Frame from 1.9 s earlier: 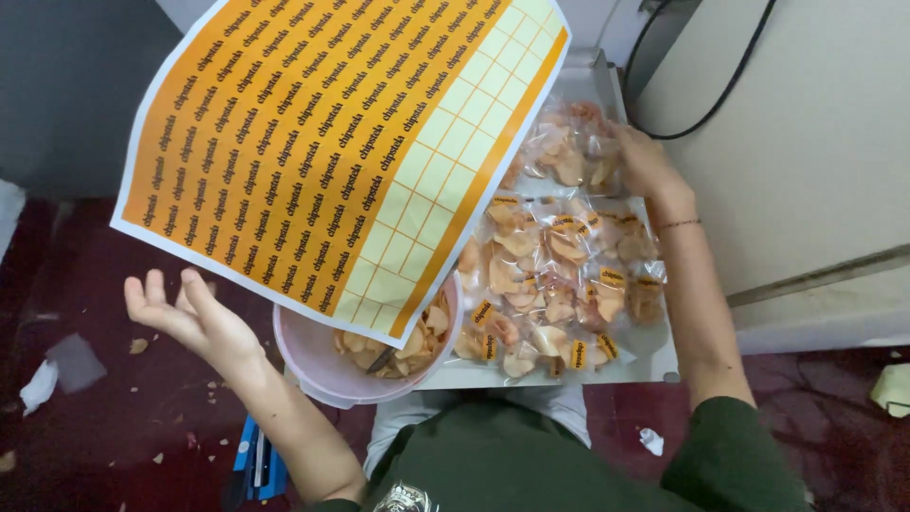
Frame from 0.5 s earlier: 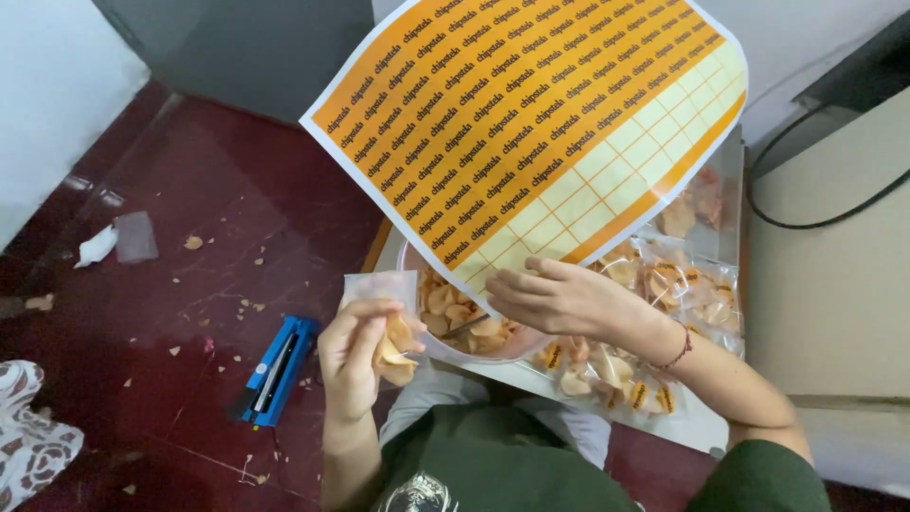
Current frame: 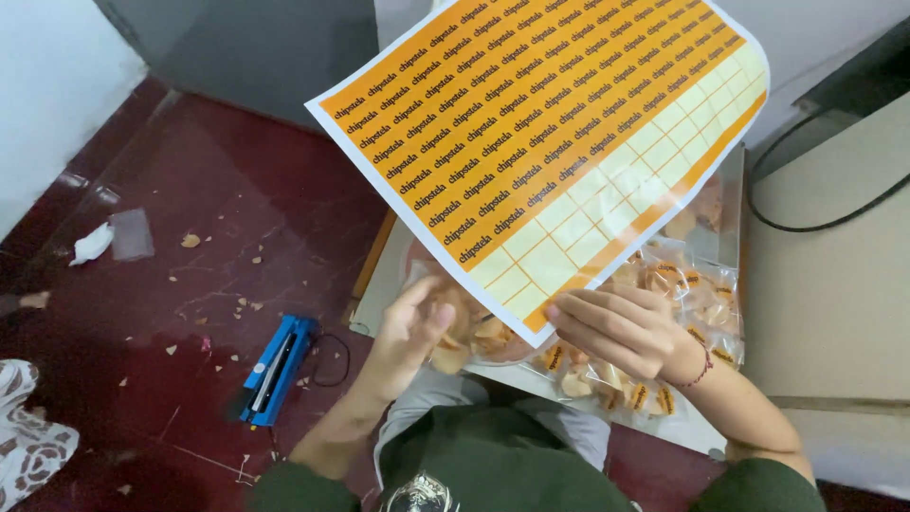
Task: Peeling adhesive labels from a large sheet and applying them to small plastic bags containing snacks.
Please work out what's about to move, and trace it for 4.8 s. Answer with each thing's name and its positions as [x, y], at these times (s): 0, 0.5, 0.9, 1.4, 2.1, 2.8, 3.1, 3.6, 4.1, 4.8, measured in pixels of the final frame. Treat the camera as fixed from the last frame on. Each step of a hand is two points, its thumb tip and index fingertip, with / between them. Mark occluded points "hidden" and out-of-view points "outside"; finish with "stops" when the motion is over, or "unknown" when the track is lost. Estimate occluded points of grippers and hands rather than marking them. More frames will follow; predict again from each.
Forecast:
large orange label sheet: [543, 142] [550, 153] [553, 153] [561, 149] [565, 150] [564, 149] [565, 151] [563, 148] [562, 140] [562, 140]
small clear bag of chips: [446, 330] [456, 316] [460, 313] [466, 308] [466, 306] [457, 304] [448, 298] [442, 293] [361, 279] [535, 313]
small orange chipstida sticker: [473, 250] [473, 250] [497, 265] [506, 268] [510, 266] [539, 237] [533, 240] [503, 252] [563, 244] [574, 290]
left hand: [457, 310]/[469, 272] [490, 295]/[481, 293] [504, 293]/[490, 300] [494, 289]/[498, 296] [497, 287]/[495, 296] [490, 288]/[487, 294] [473, 282]/[475, 285] [467, 276]/[469, 277] [381, 267]/[386, 248] [572, 311]/[564, 297]
right hand: [555, 322]/[553, 321] [527, 289]/[525, 281] [504, 279]/[499, 276] [509, 285]/[506, 278] [519, 275]/[514, 277] [558, 234]/[555, 234] [549, 239]/[547, 237] [526, 277]/[522, 273] [582, 256]/[581, 253] [589, 309]/[581, 318]

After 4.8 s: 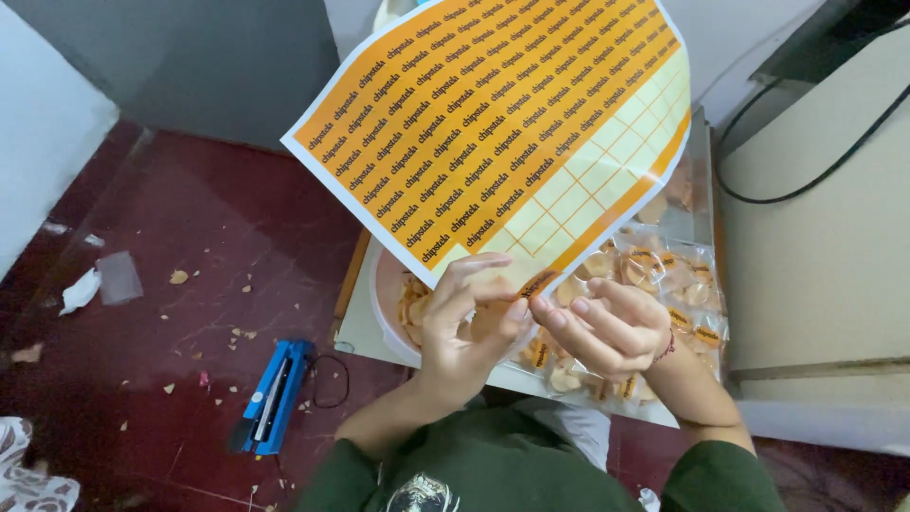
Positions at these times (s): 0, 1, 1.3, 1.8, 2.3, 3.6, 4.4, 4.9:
small clear bag of chips: [488, 313] [537, 299] [541, 291] [539, 287] [541, 286] [640, 398] [629, 376] [669, 318]
small orange chipstida sticker: [537, 283] [566, 315] [548, 300] [543, 292] [544, 291] hidden [624, 371] [668, 312]
left hand: [523, 307]/[515, 294] [506, 280]/[473, 219] [508, 280]/[474, 220] [507, 279]/[481, 221] [504, 283]/[483, 228] [595, 431]/[635, 393] [593, 378]/[639, 349] [598, 347]/[643, 322]
right hand: [545, 302]/[537, 312] [584, 312]/[584, 321] [570, 301]/[569, 309] [560, 291]/[563, 298] [558, 288]/[564, 297] [632, 425]/[628, 408] [631, 370]/[619, 390] [678, 323]/[660, 332]

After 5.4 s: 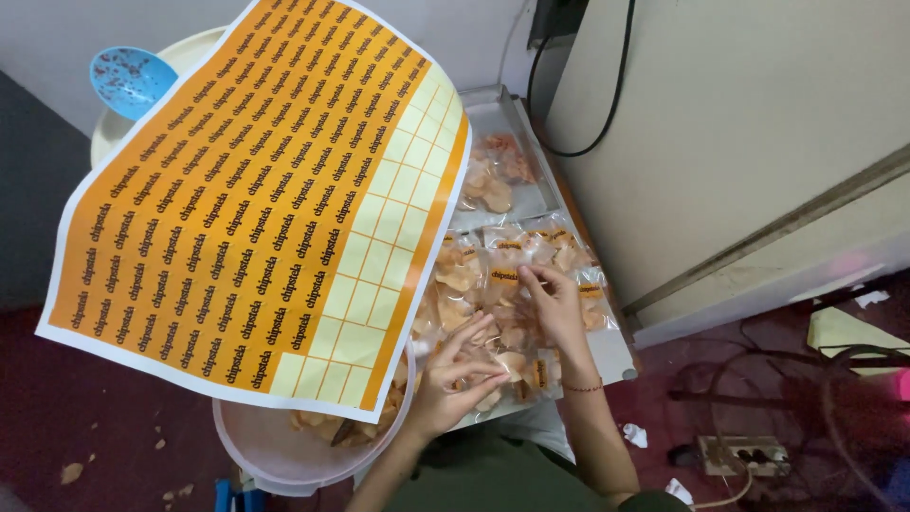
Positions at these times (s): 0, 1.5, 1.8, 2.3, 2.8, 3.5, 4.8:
small clear bag of chips: [505, 287] [488, 270] stops
small orange chipstida sticker: [505, 276] [481, 249] [481, 249] [481, 249] [481, 249] [481, 249] hidden
small clear bag of reddish chips: hidden [485, 182] [488, 193] [503, 158] [492, 346] [462, 349] [479, 346]
small clear bag of pale chips: hidden hidden hidden [481, 195] [481, 195] [459, 194] [481, 219]
left hand: [504, 377]/[506, 374] [512, 354]/[522, 328] [504, 356]/[516, 331] [503, 359]/[513, 336] [501, 377]/[472, 318] [478, 357]/[465, 334] [481, 343]/[477, 335]
right hand: [520, 270]/[514, 268] [459, 190]/[453, 156] [437, 163]/[446, 165] [518, 126]/[514, 108] [489, 308]/[482, 295] [426, 167]/[433, 165] [483, 255]/[476, 250]

